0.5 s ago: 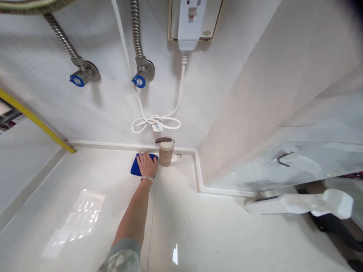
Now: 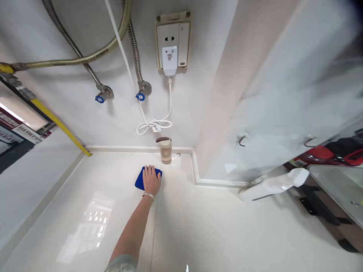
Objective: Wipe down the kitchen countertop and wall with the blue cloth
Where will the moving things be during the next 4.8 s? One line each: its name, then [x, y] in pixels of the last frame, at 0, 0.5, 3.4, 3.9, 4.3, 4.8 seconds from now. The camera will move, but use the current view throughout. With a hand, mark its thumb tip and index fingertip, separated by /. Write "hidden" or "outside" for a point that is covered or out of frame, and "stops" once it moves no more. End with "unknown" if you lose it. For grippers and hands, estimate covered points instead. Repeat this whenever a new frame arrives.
blue cloth: [147, 178] [199, 237] [276, 169] [303, 220] outside outside
left hand: [159, 173]/[153, 166] [219, 248]/[214, 225] unknown

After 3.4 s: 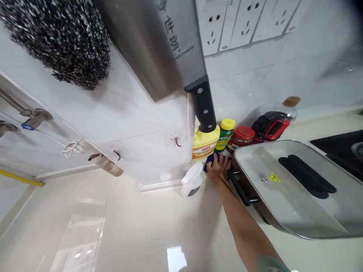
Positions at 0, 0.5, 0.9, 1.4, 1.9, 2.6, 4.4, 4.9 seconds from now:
blue cloth: [216, 161] [231, 209] [300, 266] outside outside outside outside outside
right hand: [212, 164]/[216, 155] [224, 209]/[221, 193] [286, 263]/[282, 239] outside/[220, 268] outside outside outside outside

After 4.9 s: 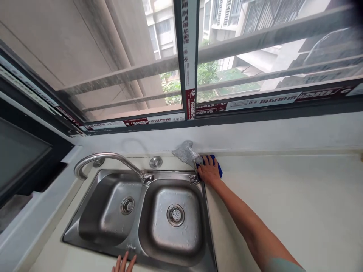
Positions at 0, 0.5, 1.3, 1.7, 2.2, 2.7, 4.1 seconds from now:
blue cloth: [210, 165] [213, 185] outside [221, 220] [214, 173] [226, 209] [118, 268]
right hand: [200, 167]/[199, 161] [203, 188]/[200, 179] outside/[209, 270] [210, 224]/[204, 211] [206, 173]/[203, 164] [219, 208]/[213, 194] outside/[104, 259]

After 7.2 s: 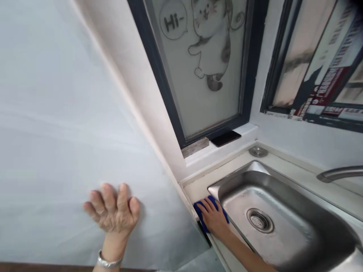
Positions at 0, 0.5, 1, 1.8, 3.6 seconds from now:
blue cloth: [210, 212] hidden hidden [45, 67] hidden
left hand: [133, 197]/[122, 186] [134, 212]/[132, 203] [64, 237]/[24, 247] [72, 234]/[31, 244] [80, 240]/[60, 239]

